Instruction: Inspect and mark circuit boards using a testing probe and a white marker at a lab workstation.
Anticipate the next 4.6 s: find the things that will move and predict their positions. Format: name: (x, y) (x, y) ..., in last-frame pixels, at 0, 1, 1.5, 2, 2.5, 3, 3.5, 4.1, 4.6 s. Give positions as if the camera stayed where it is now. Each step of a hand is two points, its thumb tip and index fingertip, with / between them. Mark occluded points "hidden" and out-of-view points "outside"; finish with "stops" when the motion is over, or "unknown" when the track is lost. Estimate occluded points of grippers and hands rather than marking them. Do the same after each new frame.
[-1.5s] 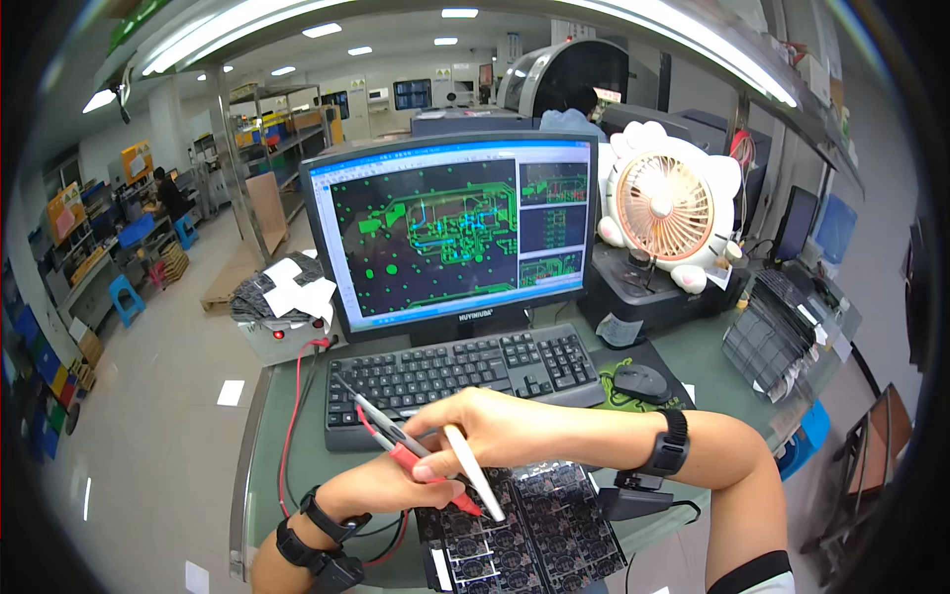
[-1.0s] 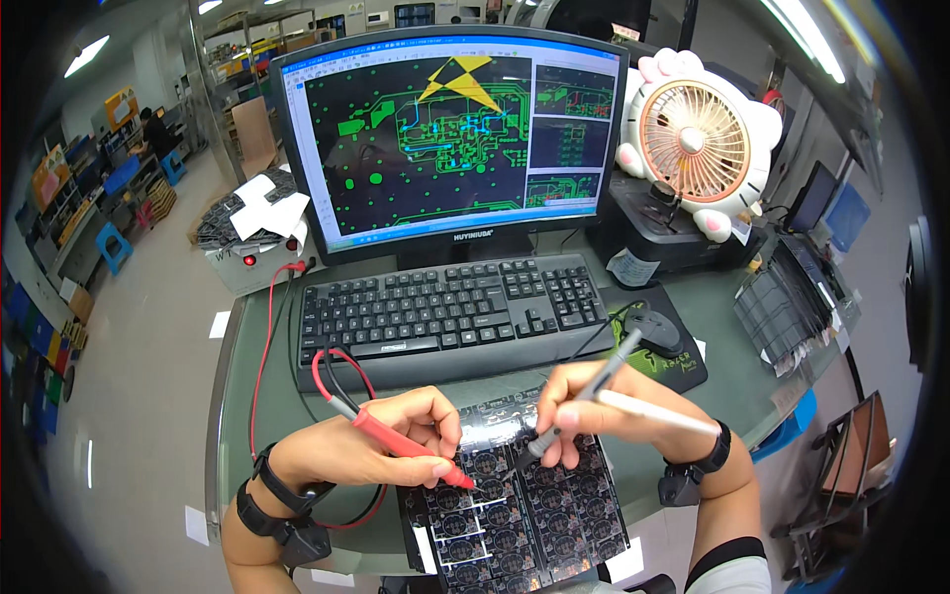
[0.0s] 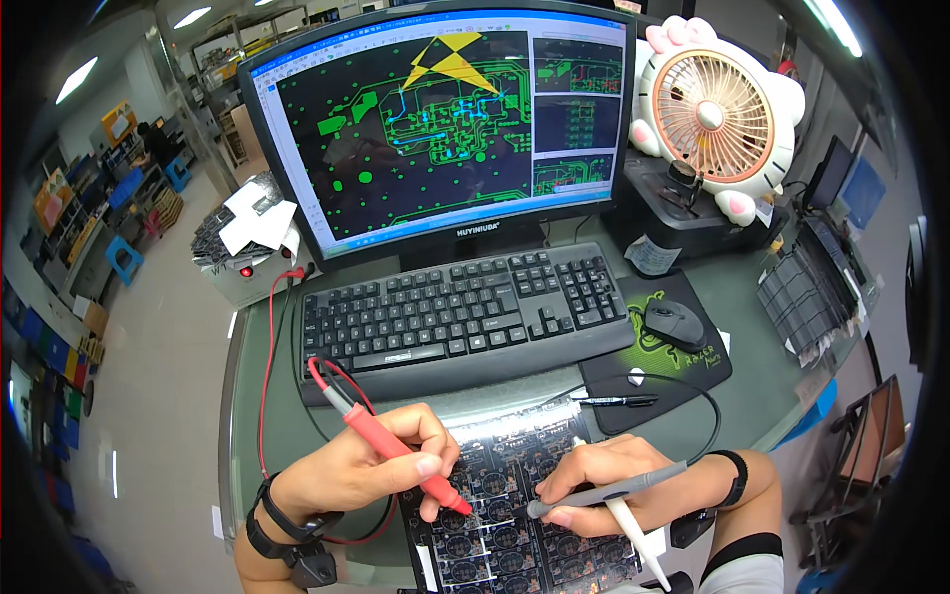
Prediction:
red test probe: (401, 454) (403, 492) (405, 487) (406, 487) (405, 487) (404, 484) (409, 485) (406, 485) (406, 499)
grey test probe: (609, 492) (602, 480) (601, 479) (601, 480) (600, 478) (599, 475) (601, 471) (620, 453) (616, 471)
left hand: (444, 476)/(425, 467) (465, 509)/(439, 481) (462, 504)/(437, 476) (466, 505)/(437, 475) (464, 502)/(439, 478) (464, 498)/(439, 474) (465, 498)/(443, 477) (461, 499)/(438, 469) (464, 510)/(439, 480)
right hand: (553, 522)/(557, 500) (547, 511)/(553, 492) (545, 510)/(555, 492) (547, 511)/(556, 493) (545, 510)/(554, 492) (543, 509)/(554, 489) (550, 510)/(549, 492) (556, 497)/(569, 483) (552, 506)/(566, 491)

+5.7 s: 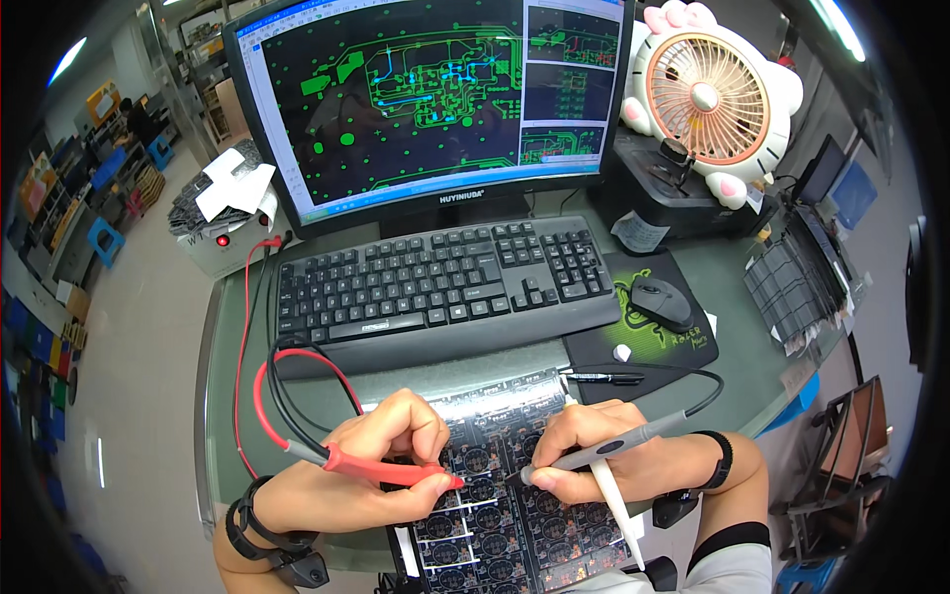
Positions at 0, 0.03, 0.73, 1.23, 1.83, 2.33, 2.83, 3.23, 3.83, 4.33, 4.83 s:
red test probe: (384, 471) (384, 471) (383, 474) (375, 466) (330, 416) (250, 467) (341, 500) (316, 495) (335, 504) (259, 444) (339, 545)
grey test probe: (604, 448) (604, 449) (594, 444) (499, 398) (358, 347) (208, 368) (336, 455) (318, 455) (339, 462) (249, 417) (296, 508)
white-handled craft knife: (615, 502) (614, 502) (610, 502) (663, 407) (635, 441) (667, 415) (599, 505) (575, 484) (561, 488) (587, 576) (730, 436)
white paint marker: hidden hidden hidden hidden hidden (631, 361) (554, 415) (553, 404) (536, 411) (563, 548) (742, 378)
black circuit board panel: (505, 487) (505, 487) (505, 487) (505, 487) (505, 487) (505, 487) (505, 487) (505, 487) (505, 487) (495, 473) (578, 322)
left hand: (447, 488)/(420, 455) (447, 488)/(420, 455) (446, 489)/(421, 453) (437, 483)/(447, 423) (391, 418)/(384, 416) (236, 400)/(252, 456) (401, 527)/(462, 559) (376, 532)/(401, 565) (398, 553)/(416, 567) (278, 422)/(340, 456) (378, 544)/(469, 524)
right hand: (534, 483)/(548, 464) (534, 483)/(548, 464) (529, 485)/(546, 463) (577, 383)/(545, 371) (609, 437)/(611, 412) (647, 410)/(648, 367) (487, 484)/(503, 435) (491, 448)/(510, 431) (481, 458)/(507, 433) (542, 574)/(549, 545) (692, 356)/(694, 349)

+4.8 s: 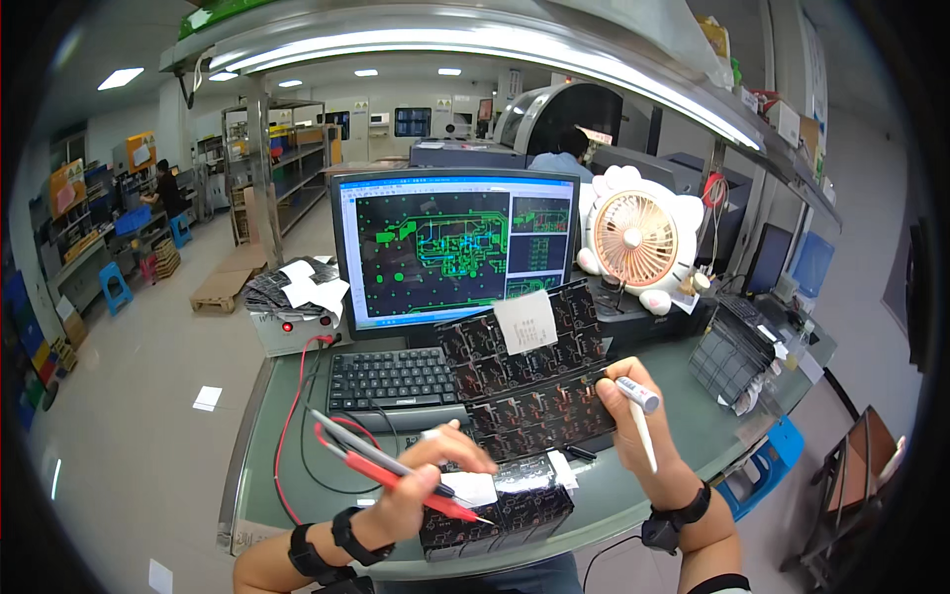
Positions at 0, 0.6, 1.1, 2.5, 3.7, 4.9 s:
red test probe: (398, 483) (424, 460) (432, 468) (434, 479) (441, 490) (444, 498)
grey test probe: (377, 454) (434, 429) (450, 445) (455, 456) (470, 466) (475, 472)
white-handled craft knife: (641, 431) (689, 431) (641, 449) (582, 465) (583, 495) (571, 519)
white paint marker: (637, 394) (668, 389) (595, 421) (526, 444) hidden hidden
black circuit board panel: (531, 374) (488, 502) stops
left hand: (430, 464)/(477, 474) (467, 470)/(450, 502) (476, 492)/(452, 516) (466, 500)/(444, 519) (475, 516)/(458, 520) (476, 520)/(462, 517)
right hand: (598, 384)/(602, 383) (659, 380)/(634, 383) (588, 423)/(559, 439) (507, 458)/(500, 455) (533, 509)/(531, 491) (527, 515)/(545, 506)

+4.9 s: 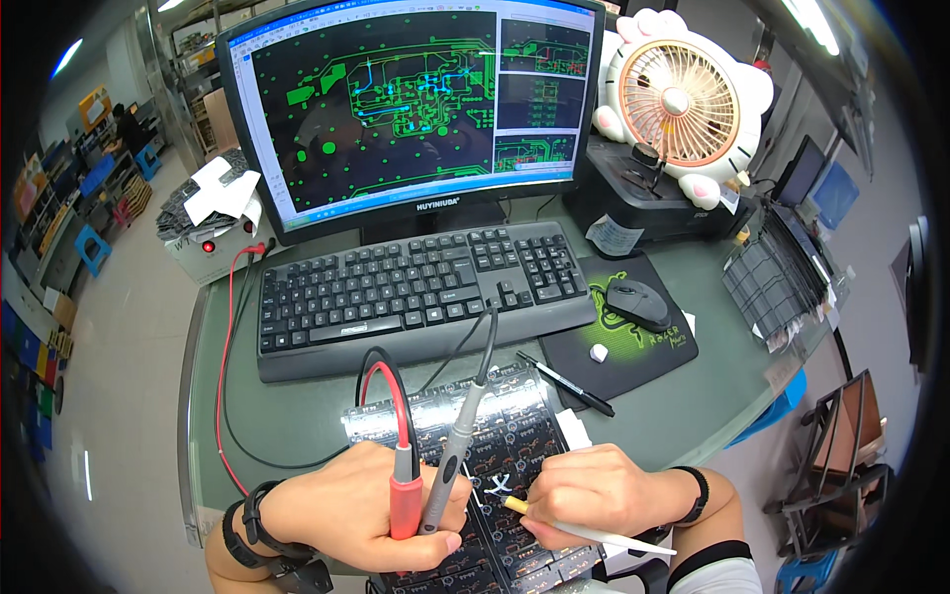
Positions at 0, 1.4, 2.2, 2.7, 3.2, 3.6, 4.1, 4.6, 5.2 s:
red test probe: (405, 505) (301, 497) (321, 392) (326, 390) (342, 393) (341, 393) (331, 396) (315, 369) (312, 382)
grey test probe: (451, 460) (317, 443) (308, 354) (306, 343) (346, 339) (349, 336) (337, 341) (321, 328) (317, 347)
white-handled craft knife: (586, 532) (679, 452) (690, 278) (739, 267) (650, 325) (632, 341) (569, 390) (571, 378) (694, 333)
black circuit board panel: (472, 483) (495, 471) (635, 239) (652, 241) stops
left hand: (451, 546)/(433, 529) (389, 541)/(390, 545) (361, 368)/(374, 388) (390, 368)/(388, 385) (418, 404)/(398, 411) (412, 405)/(392, 416) (394, 401)/(376, 416) (357, 351)/(353, 385) (347, 349)/(403, 414)
right hand: (527, 515)/(554, 510) (598, 473)/(604, 462) (675, 262)/(676, 261) (724, 237)/(705, 238) (620, 287)/(586, 307) (590, 307)/(572, 313) (549, 410)/(543, 380) (559, 402)/(549, 376) (639, 323)/(614, 277)

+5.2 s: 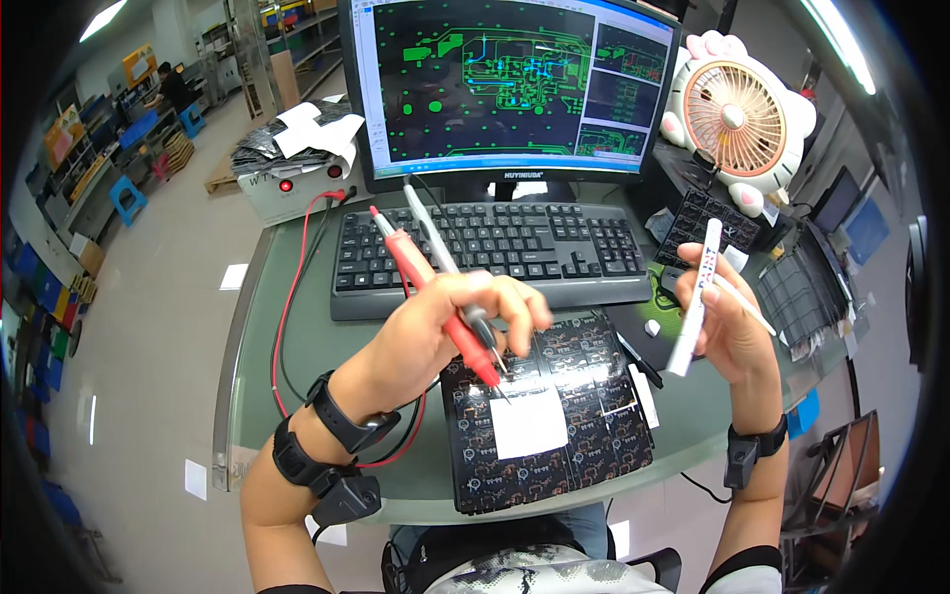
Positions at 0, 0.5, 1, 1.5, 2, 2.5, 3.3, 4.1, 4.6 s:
red test probe: (435, 298) (477, 316) (403, 325) (391, 389) (393, 383) (341, 314) (334, 365) (384, 398) (388, 395)
grey test probe: (447, 266) (501, 284) (422, 297) (402, 345) (407, 342) (331, 266) (326, 336) (392, 375) (396, 374)
white-handled craft knife: (745, 304) (671, 322) (702, 366) (575, 489) (649, 465) (617, 461) (709, 315) (699, 331) (623, 316)
white paint marker: (696, 297) (621, 286) (667, 319) (575, 485) (641, 439) (600, 455) (686, 344) (675, 264) (612, 273)
black circuit board panel: (546, 411) (546, 411) (546, 411) (546, 411) (546, 411) (539, 417) (560, 428) (554, 399) (553, 403)
left hand: (480, 269)/(517, 337) (541, 337)/(545, 408) (461, 335)/(466, 422) (450, 410)/(451, 446) (448, 404)/(457, 443) (416, 317)/(455, 316) (424, 385)/(471, 380) (480, 401)/(462, 411) (480, 400)/(468, 407)
right hand: (704, 289)/(683, 252) (602, 289)/(607, 293) (628, 327)/(637, 328) (509, 501)/(524, 486) (577, 466)/(577, 438) (569, 496)/(585, 464) (652, 358)/(659, 338) (613, 268)/(619, 273) (541, 294)/(566, 274)

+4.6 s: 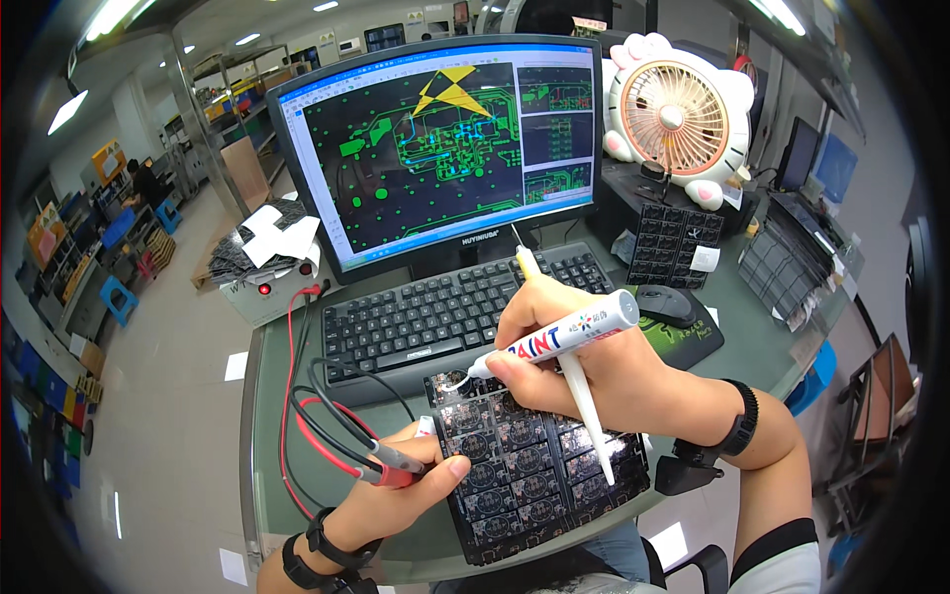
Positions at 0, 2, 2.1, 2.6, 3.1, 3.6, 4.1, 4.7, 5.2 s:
red test probe: (386, 475) (423, 464) (427, 467) (432, 465) (440, 469) (374, 435) (477, 400) (489, 408) (493, 410)
grey test probe: (389, 456) (420, 425) (424, 428) (436, 428) (438, 432) (359, 398) (464, 358) (481, 364) (485, 366)
white-handled craft knife: (573, 374) (724, 435) (714, 382) (622, 395) (606, 409) (656, 330) (724, 312) (680, 452) (679, 463)
white paint marker: (555, 337) (711, 418) (676, 369) (573, 385) (561, 390) (624, 302) hidden hidden hidden
black circuit board panel: (537, 454) (559, 466) (561, 465) (549, 473) (549, 473) (566, 401) (604, 394) (593, 383) (593, 381)
left hand: (467, 466)/(460, 472) (469, 456)/(498, 495) (482, 472)/(499, 504) (488, 470)/(504, 511) (500, 480)/(500, 509) (399, 427)/(452, 466) (531, 395)/(537, 446) (546, 402)/(536, 447) (551, 404)/(537, 450)
right hand: (492, 371)/(511, 349) (679, 439)/(662, 395) (673, 363)/(646, 361) (556, 415)/(556, 389) (533, 417)/(545, 410) (619, 326)/(626, 327) (692, 276)/(675, 284) (627, 469)/(632, 455) (628, 474)/(640, 462)

